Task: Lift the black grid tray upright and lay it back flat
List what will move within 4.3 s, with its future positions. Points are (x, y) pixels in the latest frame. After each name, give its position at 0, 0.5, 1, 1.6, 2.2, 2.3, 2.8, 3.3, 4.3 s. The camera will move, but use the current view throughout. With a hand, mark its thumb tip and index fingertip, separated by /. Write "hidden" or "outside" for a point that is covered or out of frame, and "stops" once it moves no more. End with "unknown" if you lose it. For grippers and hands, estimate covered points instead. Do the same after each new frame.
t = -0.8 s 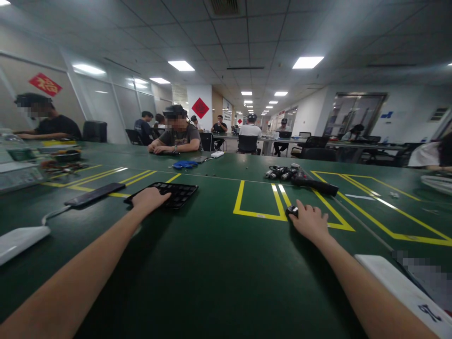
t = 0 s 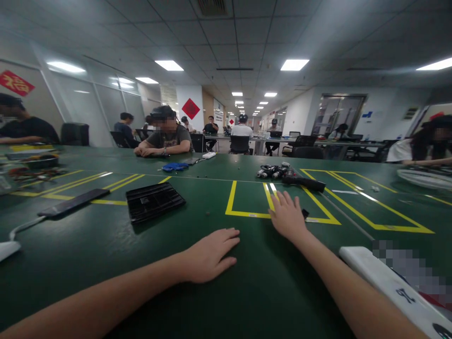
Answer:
black grid tray: (155, 202) (155, 202) (152, 199) (198, 190) (243, 227) stops
small black device: (302, 214) (302, 214) (282, 208) (263, 209) hidden hidden hidden hidden hidden
left hand: (233, 260)/(242, 240) (211, 214)/(209, 216) (149, 185)/(148, 190) (194, 195)/(191, 197) (234, 228)/(233, 217) (235, 230)/(233, 218) (221, 217)/(219, 220) (232, 217)/(227, 220) (231, 217)/(224, 226)
right hand: (272, 210)/(271, 196) (281, 211)/(282, 205) (280, 211)/(282, 205) (261, 215)/(261, 204) (244, 237)/(234, 223) (244, 240)/(233, 225) (241, 236)/(235, 221) stops

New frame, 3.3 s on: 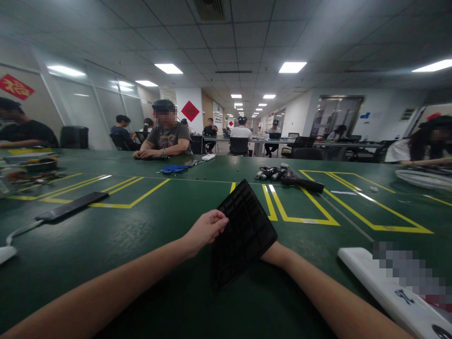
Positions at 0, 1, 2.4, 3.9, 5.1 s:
black grid tray: (242, 232) (242, 232) (242, 230) (157, 201) (152, 204)
left hand: (230, 219)/(225, 223) (229, 220)/(222, 229) (227, 225)/(228, 227) (161, 199)/(149, 204) (227, 235)/(228, 228)
right hand: (240, 238)/(234, 223) (238, 241)/(235, 223) (239, 241)/(238, 216) (288, 212)/(292, 201) (286, 213)/(288, 209)

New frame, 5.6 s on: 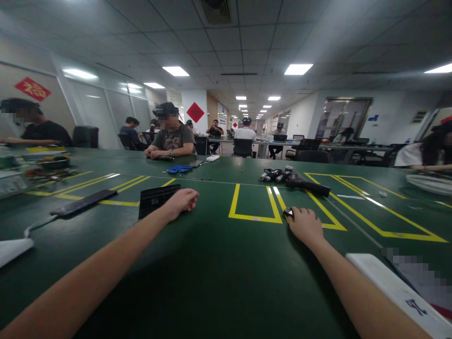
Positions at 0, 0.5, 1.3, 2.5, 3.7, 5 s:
black grid tray: (157, 201) (163, 202) (247, 221) (254, 232) (253, 230) (214, 194)
small black device: (290, 214) (289, 215) hidden hidden hidden (267, 210)
right hand: (290, 216)/(292, 212) (289, 216)/(291, 212) (249, 234)/(244, 222) (248, 236)/(240, 222) (248, 235)/(241, 223) (266, 216)/(265, 193)

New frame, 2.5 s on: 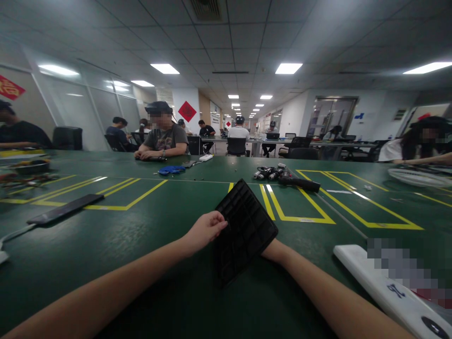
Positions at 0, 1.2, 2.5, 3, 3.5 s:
black grid tray: (244, 231) (243, 229) (205, 195) (153, 203) (153, 202)
small black device: hidden hidden (258, 208) (287, 211) (293, 213)
left hand: (228, 222)/(223, 226) (227, 223)/(227, 227) (197, 201)/(189, 202) (163, 195)/(159, 197) (210, 216)/(216, 217)
right hand: (239, 235)/(232, 222) (240, 234)/(233, 223) (258, 215)/(257, 192) (280, 208)/(286, 193) (227, 243)/(226, 228)

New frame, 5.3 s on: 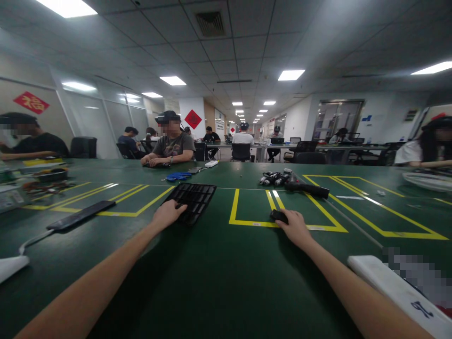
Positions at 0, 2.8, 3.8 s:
black grid tray: (189, 202) (252, 237) (168, 207)
left hand: (187, 206)/(181, 209) (230, 225)/(230, 225) (175, 206)/(164, 210)

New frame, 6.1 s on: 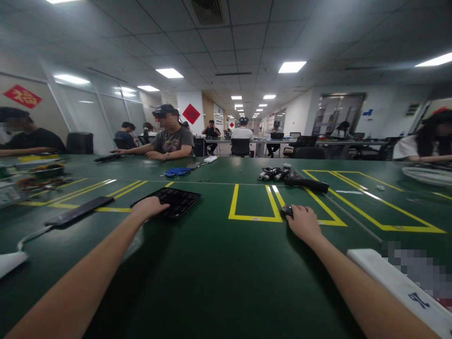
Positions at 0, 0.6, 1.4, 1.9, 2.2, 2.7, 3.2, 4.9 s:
black grid tray: (169, 202) (247, 220) (252, 235) (253, 233) (254, 233) (253, 235) (251, 234) (153, 206)
small black device: (289, 212) hidden hidden hidden hidden hidden hidden (309, 215)
left hand: (170, 206)/(159, 210) (235, 219)/(231, 216) (210, 219)/(209, 213) (231, 224)/(230, 226) (237, 224)/(234, 227) (232, 230)/(232, 237) (233, 227)/(230, 231) (171, 198)/(176, 195)
right hand: (289, 215)/(290, 208) (253, 227)/(248, 215) (248, 245)/(239, 228) (246, 241)/(238, 232) (248, 240)/(239, 228) (248, 244)/(240, 232) (247, 241)/(238, 230) (277, 210)/(282, 199)

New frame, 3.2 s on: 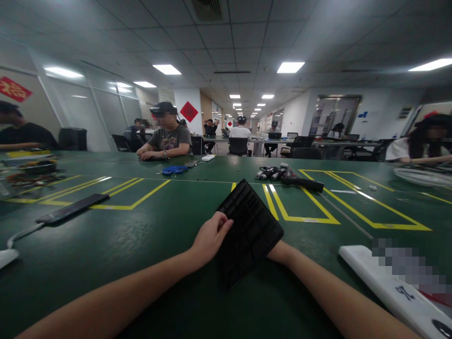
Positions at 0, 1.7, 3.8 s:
black grid tray: (248, 231) (149, 203) hidden
small black device: hidden (304, 213) (287, 210)
left hand: (230, 224)/(227, 228) (168, 196)/(172, 193) unknown
right hand: (243, 237)/(235, 227) (274, 208)/(278, 197) (284, 212)/(287, 207)

